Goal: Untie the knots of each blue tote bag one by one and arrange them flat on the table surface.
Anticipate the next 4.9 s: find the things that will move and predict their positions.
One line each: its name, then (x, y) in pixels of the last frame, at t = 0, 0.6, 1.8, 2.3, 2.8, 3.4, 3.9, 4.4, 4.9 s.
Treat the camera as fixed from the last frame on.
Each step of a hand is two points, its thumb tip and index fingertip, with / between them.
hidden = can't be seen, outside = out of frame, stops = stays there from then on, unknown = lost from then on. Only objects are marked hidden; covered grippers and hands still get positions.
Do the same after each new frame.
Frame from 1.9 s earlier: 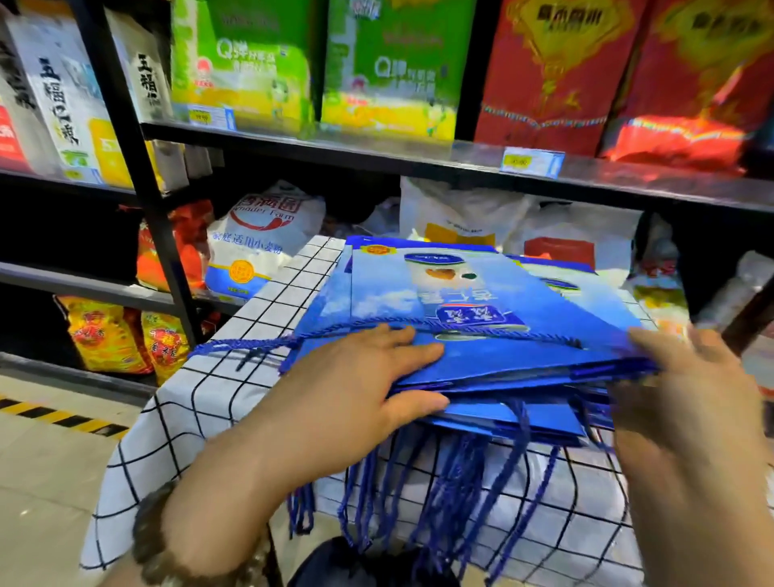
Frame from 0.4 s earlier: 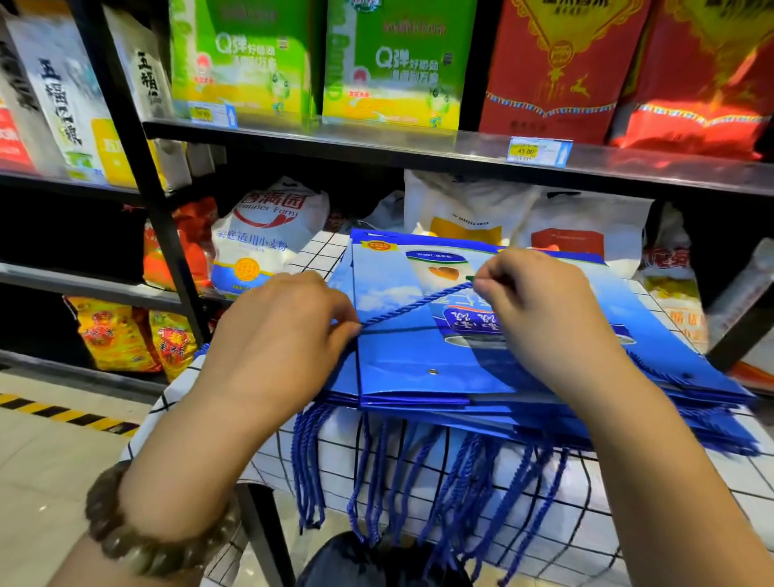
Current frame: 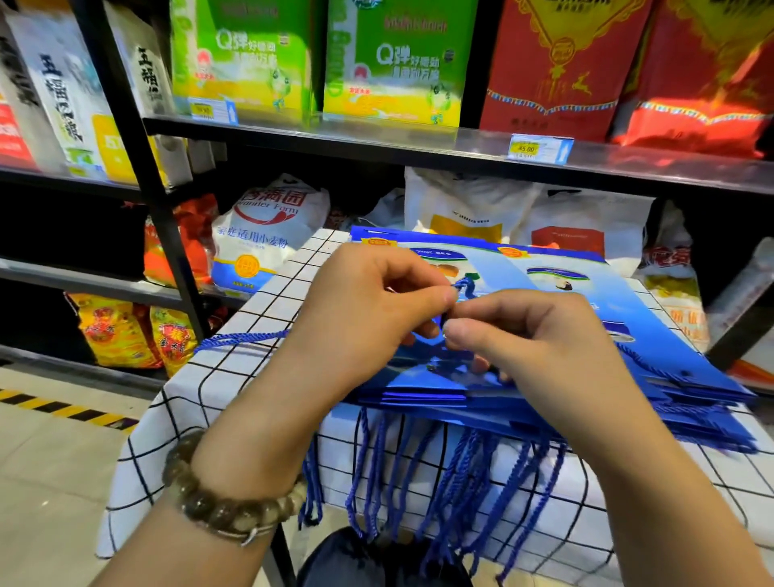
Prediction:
blue paper tote bag with rope handles: (462, 303) (448, 306) (455, 303) (458, 302) (459, 305) (464, 314) (504, 299) (640, 261) (602, 302)
left hand: (452, 294)/(460, 301) (442, 380)/(424, 333) (416, 325)/(396, 343) (411, 333)/(398, 347) (404, 378)/(361, 391) (431, 403)/(413, 359) (513, 354)/(487, 298) (641, 262)/(617, 273) (614, 391)/(607, 330)
right hand: (435, 325)/(435, 326) (419, 331)/(435, 350) (435, 364)/(408, 370) (392, 345)/(411, 376) (392, 359)/(370, 366) (424, 457)/(404, 343) (548, 371)/(522, 346) (731, 294)/(691, 260) (626, 335)/(608, 326)

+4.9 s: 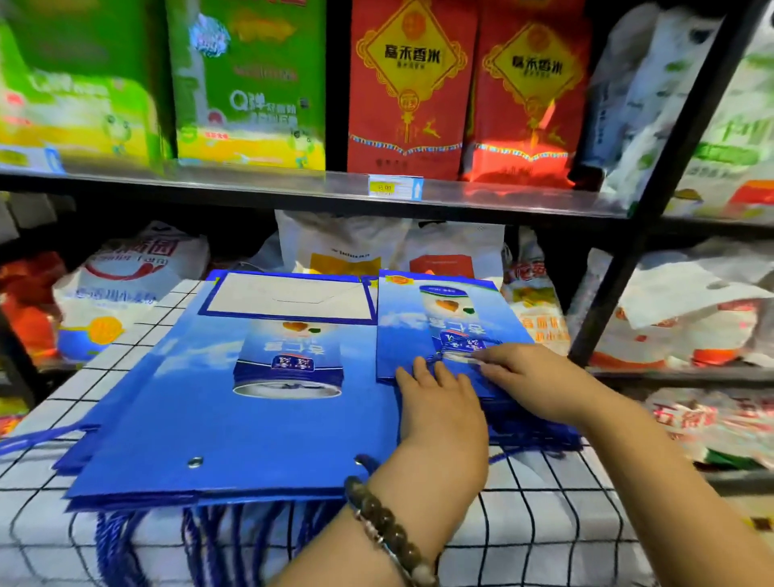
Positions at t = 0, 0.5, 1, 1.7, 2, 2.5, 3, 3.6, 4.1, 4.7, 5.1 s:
blue paper tote bag with rope handles: (452, 327) (450, 326) (437, 323) (423, 325) stops
blue paper tote bag with rope handles: (281, 366) (281, 366) (281, 366) (281, 366) (281, 366) (272, 352) (264, 352) (282, 350) stops
left hand: (466, 415)/(457, 355) (470, 423)/(453, 359) (501, 403)/(494, 381) (270, 467)/(271, 405) (190, 477)/(216, 459) (271, 544)/(270, 503) (203, 383)/(216, 408) (79, 419)/(82, 363) (118, 366)/(93, 298) (96, 449)/(109, 395) (91, 428)/(89, 441)
right hand: (472, 357)/(463, 349) (427, 357)/(427, 338) (431, 317)/(425, 299) (276, 531)/(311, 474) (260, 530)/(281, 522) (289, 520)/(286, 552) outside (132, 299)/(110, 336) (90, 377)/(57, 353) (109, 411)/(82, 411) (128, 397)/(101, 402)

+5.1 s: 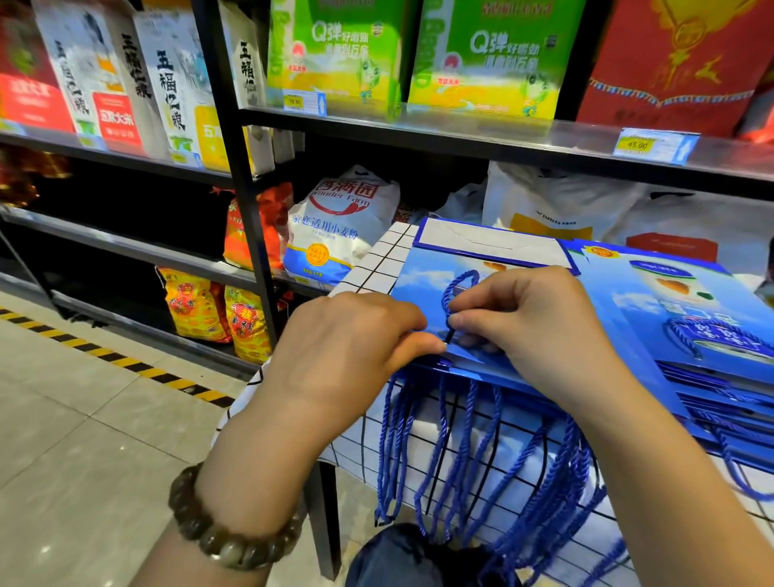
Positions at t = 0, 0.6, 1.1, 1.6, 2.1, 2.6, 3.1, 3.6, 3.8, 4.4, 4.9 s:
blue paper tote bag with rope handles: (490, 303) (497, 295) (502, 296) (503, 298) (504, 289) (551, 191) (502, 306) (499, 293) (500, 293) (523, 298) (503, 296)
left hand: (453, 333)/(420, 342) (447, 284)/(412, 304) (437, 313)/(437, 309) (457, 331)/(445, 324) (408, 304)/(384, 274) (704, 370)/(644, 154) (531, 386)/(537, 344) (397, 335)/(427, 285) (375, 306)/(405, 263) (535, 233)/(535, 187) (582, 343)/(570, 370)
right hand: (448, 315)/(447, 314) (453, 323)/(419, 324) (455, 324)/(435, 315) (457, 311)/(461, 320) (432, 321)/(422, 295) (753, 162)/(732, 148) (682, 313)/(694, 276) (492, 337)/(477, 310) (490, 336)/(484, 320) (522, 305)/(526, 369) (591, 196)/(575, 232)

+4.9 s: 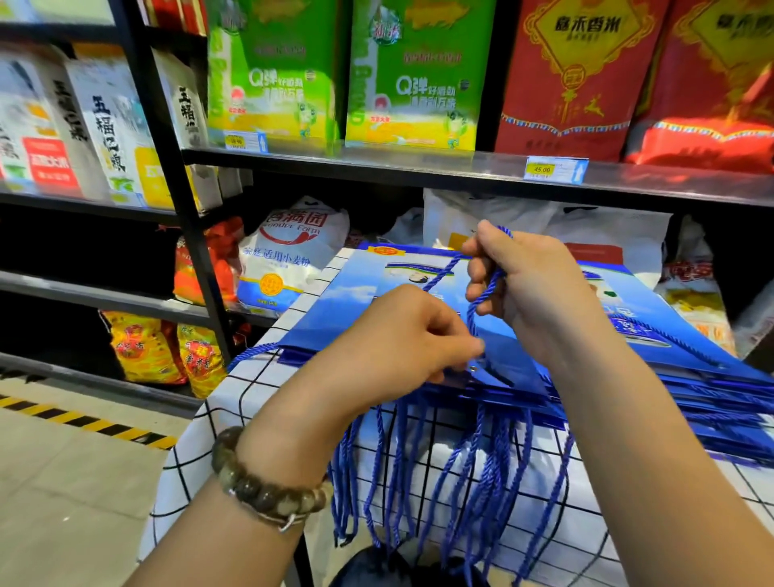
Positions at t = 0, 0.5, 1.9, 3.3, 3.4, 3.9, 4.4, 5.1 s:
blue paper tote bag with rope handles: (423, 309) (421, 313) (409, 308) (416, 305) (414, 305) (415, 314) (462, 299) (648, 281)
left hand: (481, 342)/(472, 366) (456, 317)/(459, 333) (444, 351)/(446, 359) (452, 380)/(436, 383) (465, 392)/(431, 371) (454, 387)/(446, 375) (509, 376)/(484, 347) (576, 272)/(593, 267)
right hand: (477, 219)/(465, 250) (485, 307)/(510, 298) (464, 350)/(442, 356) (471, 355)/(460, 363) (471, 347)/(475, 358) (479, 403)/(438, 363) (524, 338)/(474, 308) (741, 401)/(686, 335)

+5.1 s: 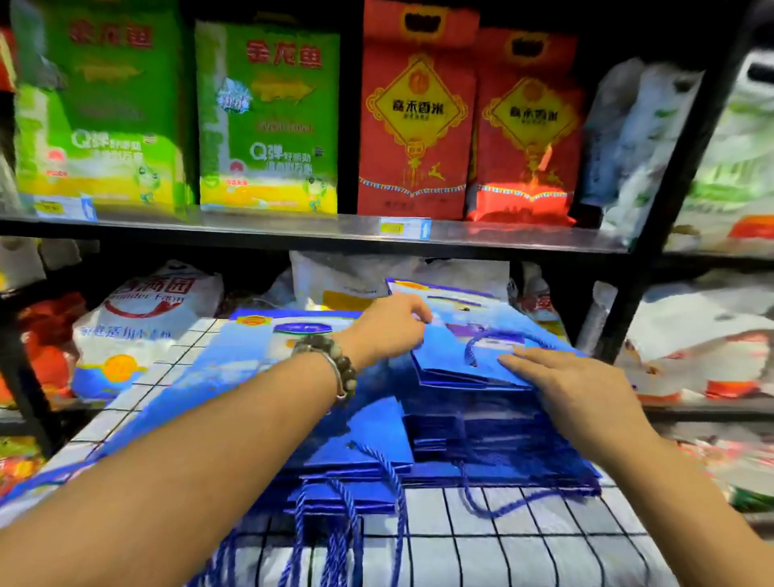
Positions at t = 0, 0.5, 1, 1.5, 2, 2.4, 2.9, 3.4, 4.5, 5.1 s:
blue paper tote bag with rope handles: (472, 332) (457, 361) (445, 370) (446, 358) stops
blue paper tote bag with rope handles: (272, 369) (272, 369) (272, 369) (272, 369) (272, 369) (278, 392) (290, 384) (287, 386) (294, 410) (288, 411)
left hand: (414, 329)/(430, 322) (483, 396)/(457, 398) (477, 444)/(449, 388) (349, 460)/(346, 376) (314, 471)/(307, 399) (291, 454)/(311, 434) (197, 447)/(190, 458) (221, 383)/(205, 289) outside/(205, 463) (161, 484)/(152, 478)
right hand: (558, 434)/(508, 378) (482, 361)/(479, 368) (433, 385)/(443, 357) (410, 357)/(410, 368) (362, 558)/(369, 516) (347, 483)/(355, 471) (394, 378)/(392, 375) (208, 374)/(189, 411) (195, 490)/(199, 501) (181, 516)/(149, 530)

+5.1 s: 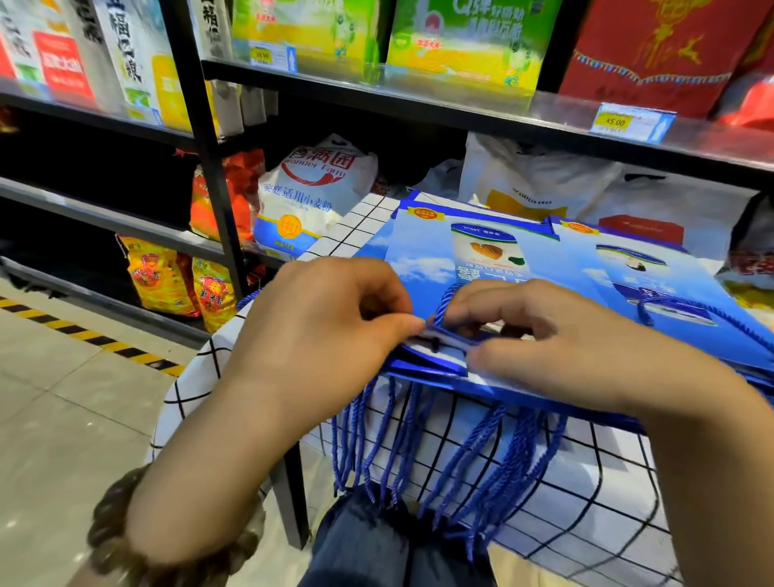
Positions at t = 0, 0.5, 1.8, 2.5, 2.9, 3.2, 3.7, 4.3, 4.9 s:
blue paper tote bag with rope handles: (496, 294) (498, 288) (500, 296) (507, 298) (513, 291) (515, 267) (532, 246) (516, 207) (463, 285)
left hand: (436, 316)/(419, 308) (459, 307)/(414, 320) (424, 335)/(411, 365) (436, 378)/(429, 334) (439, 351)/(431, 311) (420, 271)/(396, 234) (457, 295)/(423, 221) (546, 290)/(558, 220) (511, 355)/(483, 326)
right hand: (445, 350)/(425, 351) (432, 329)/(403, 317) (426, 336)/(446, 353) (416, 339)/(406, 334) (407, 364)/(409, 288) (442, 297)/(428, 266) (480, 240)/(464, 236) (651, 258)/(665, 246) (476, 332)/(460, 316)

